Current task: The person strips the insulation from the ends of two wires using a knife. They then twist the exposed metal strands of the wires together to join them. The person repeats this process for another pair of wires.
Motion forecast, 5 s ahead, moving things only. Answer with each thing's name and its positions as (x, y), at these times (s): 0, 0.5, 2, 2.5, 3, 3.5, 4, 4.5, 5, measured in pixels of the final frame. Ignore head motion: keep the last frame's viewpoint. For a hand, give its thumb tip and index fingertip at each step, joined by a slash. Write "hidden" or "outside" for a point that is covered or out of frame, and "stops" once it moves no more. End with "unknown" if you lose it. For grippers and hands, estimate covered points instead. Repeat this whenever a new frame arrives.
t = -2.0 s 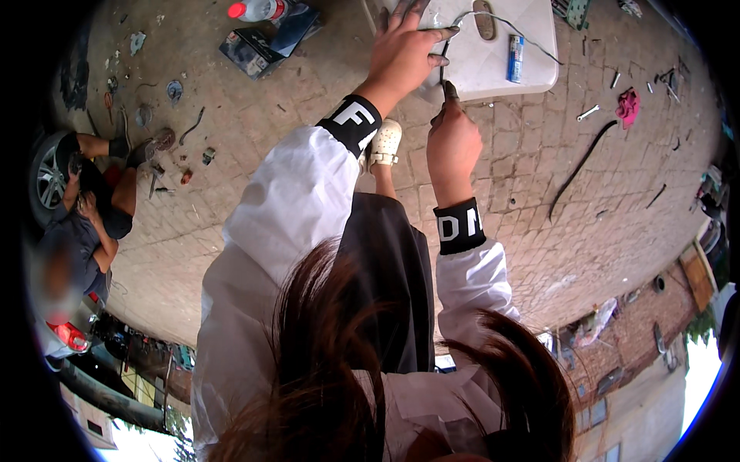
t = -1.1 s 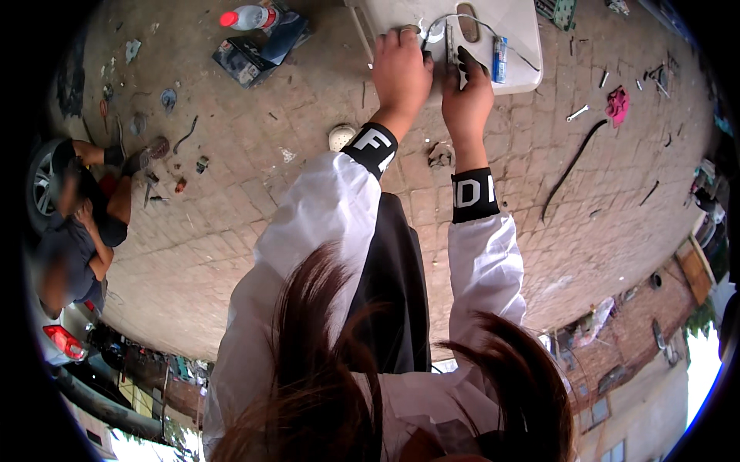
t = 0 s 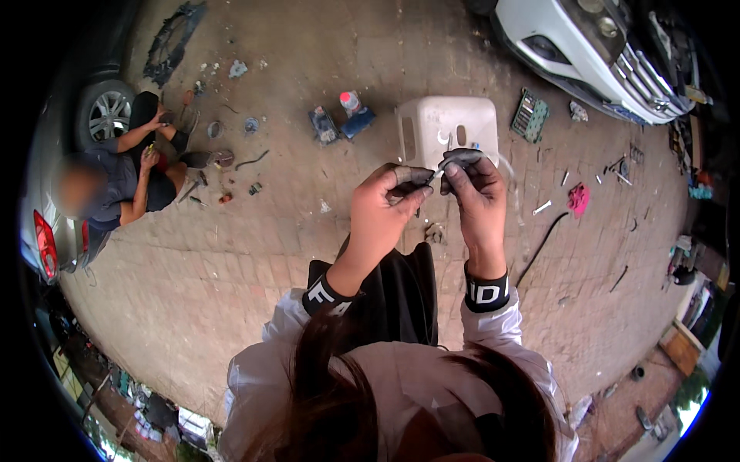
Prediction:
thin gray wire with black insulation: (480, 155) (475, 218) (302, 460) outside (406, 367) (478, 313) (541, 337) (462, 432) outside
left hand: (425, 190)/(423, 177) (398, 248)/(393, 227) (182, 388)/(224, 384) (237, 442)/(239, 428) (226, 264)/(249, 233) (148, 95)/(159, 79) (263, 275)/(247, 239) (366, 408)/(370, 387) outside/(366, 439)
right hand: (449, 166)/(448, 159) (530, 231)/(479, 231) outside outside (462, 416)/(403, 416) (588, 308)/(532, 360) (609, 358)/(552, 398) (644, 419)/(574, 450) unknown

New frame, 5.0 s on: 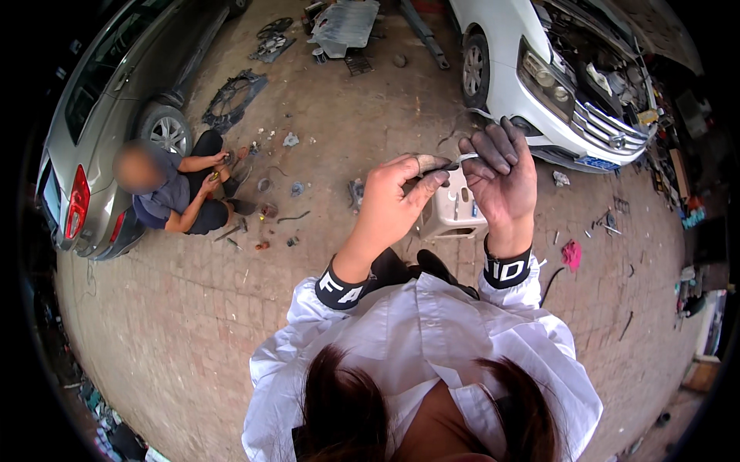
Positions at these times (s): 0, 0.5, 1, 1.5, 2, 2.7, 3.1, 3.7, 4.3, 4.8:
thin gray wire with black insulation: (472, 156) (444, 164) (441, 176) (423, 177) (430, 177) (466, 170) (470, 175) (440, 163) (468, 153) (475, 158)
left hand: (442, 174)/(442, 165) (425, 157)/(424, 150) (422, 163)/(427, 160) (390, 127)/(394, 131) (376, 127)/(375, 131) (416, 171)/(430, 175) (429, 178)/(431, 174) (418, 202)/(429, 197) (428, 184)/(427, 196) (422, 193)/(436, 216)
right hand: (509, 120)/(515, 163) (493, 158)/(478, 203) (480, 154)/(474, 195) (457, 169)/(450, 205) (462, 165)/(452, 188) (515, 153)/(510, 197) (528, 155)/(517, 204) (483, 117)/(494, 159) (528, 120)/(524, 167) (513, 111)/(527, 159)

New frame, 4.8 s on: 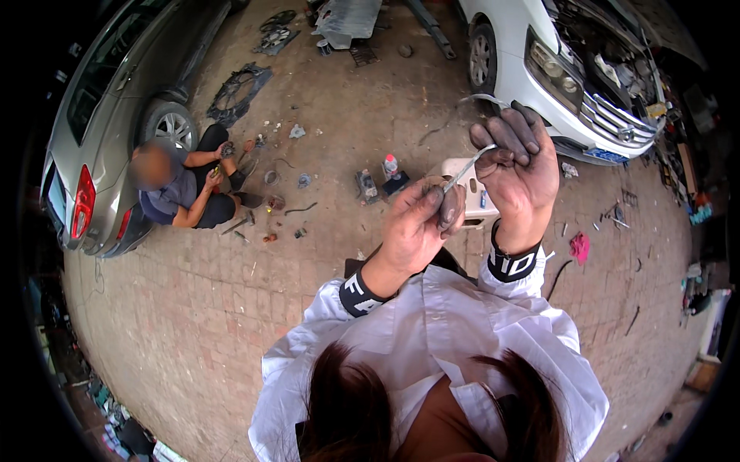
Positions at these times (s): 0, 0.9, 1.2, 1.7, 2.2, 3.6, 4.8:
thin gray wire with black insulation: (483, 150) (478, 138) (478, 130) (474, 139) (469, 139) (470, 131) (481, 138)
left hand: (429, 186)/(443, 210) (428, 142)/(443, 159) (443, 143)/(448, 138) (428, 139)/(435, 136) (420, 138)/(433, 141) (424, 144)/(423, 131) (426, 141)/(433, 129)
right hand: (522, 102)/(537, 152) (536, 137)/(533, 164) (537, 135)/(533, 156) (528, 132)/(526, 158) (524, 128)/(524, 155) (536, 127)/(529, 159) (543, 122)/(533, 167)

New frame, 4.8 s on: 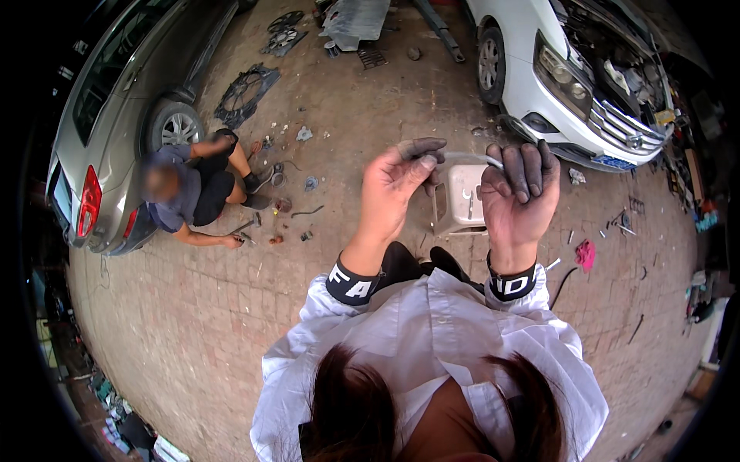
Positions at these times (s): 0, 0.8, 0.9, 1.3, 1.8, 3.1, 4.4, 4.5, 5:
thin gray wire with black insulation: (487, 159) (434, 133) (443, 173) (395, 153) (405, 163) (395, 167) (381, 206) (384, 203) (396, 208)
left hand: (431, 161)/(438, 147) (434, 170)/(434, 166) (436, 179)/(436, 169) (434, 206)/(451, 181) (437, 218)/(451, 199) (409, 221)/(417, 211) (337, 163)/(354, 162) (334, 164)/(350, 163) (342, 173)/(360, 174)
right hand: (551, 144)/(539, 191) (441, 197)/(424, 199) (460, 186)/(451, 179) (468, 194)/(470, 181) (463, 200)/(466, 189) (440, 206)/(441, 193) (465, 171)/(457, 182) (455, 171)/(440, 176) (428, 167)/(407, 160)

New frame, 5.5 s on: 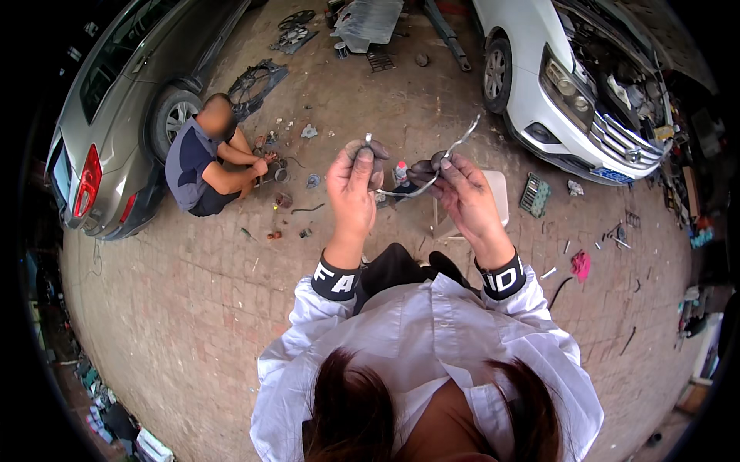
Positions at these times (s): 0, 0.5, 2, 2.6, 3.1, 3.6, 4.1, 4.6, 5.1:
thin gray wire with black insulation: (421, 191) (412, 200) (407, 167) (390, 150) (398, 160) (407, 155) (398, 134) (404, 122) (402, 132)
left hand: (365, 152)/(379, 154) (353, 144)/(364, 144) (383, 136)/(397, 133) (351, 123)/(361, 122) (357, 127)/(367, 123) (359, 111)/(372, 109) (339, 97)/(351, 93) (336, 91)/(342, 86) (333, 91)/(349, 95)
right hand: (447, 159)/(430, 159) (440, 166)/(422, 173) (416, 185)/(419, 183) (423, 177)/(415, 179) (421, 186)/(420, 200) (452, 180)/(436, 190) (442, 254)/(437, 238) (408, 418)/(379, 403) (449, 187)/(449, 125)

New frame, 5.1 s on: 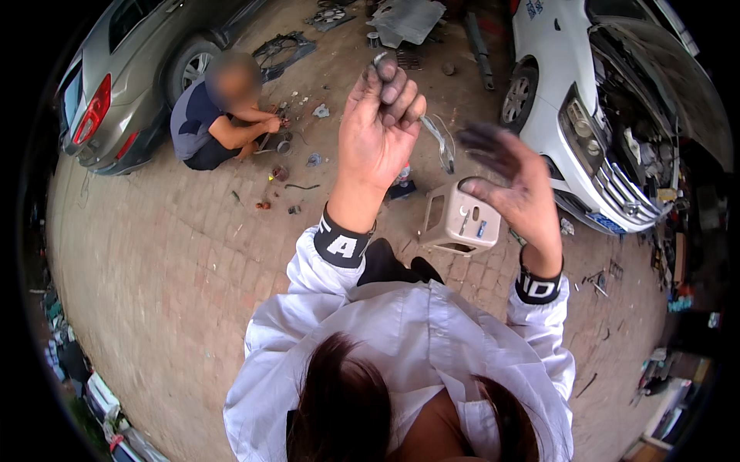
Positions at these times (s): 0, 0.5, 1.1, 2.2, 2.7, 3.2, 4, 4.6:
thin gray wire with black insulation: (429, 125) (446, 146) (441, 150) (445, 170) (446, 160) (445, 168) (437, 175) (436, 179)
left hand: (372, 68)/(387, 75) (404, 82)/(424, 94) (411, 92)/(427, 100) (424, 171)/(439, 164) (432, 168)/(436, 160) (430, 169)/(435, 180) (406, 172)/(422, 161) (419, 182)/(422, 198)
right hand: (461, 188)/(473, 130) (443, 188)/(438, 175) (439, 182)/(434, 189) (450, 175)/(441, 182) (470, 163)/(463, 157) (469, 169)/(458, 167) (449, 199)/(443, 207) (469, 181)/(461, 169)

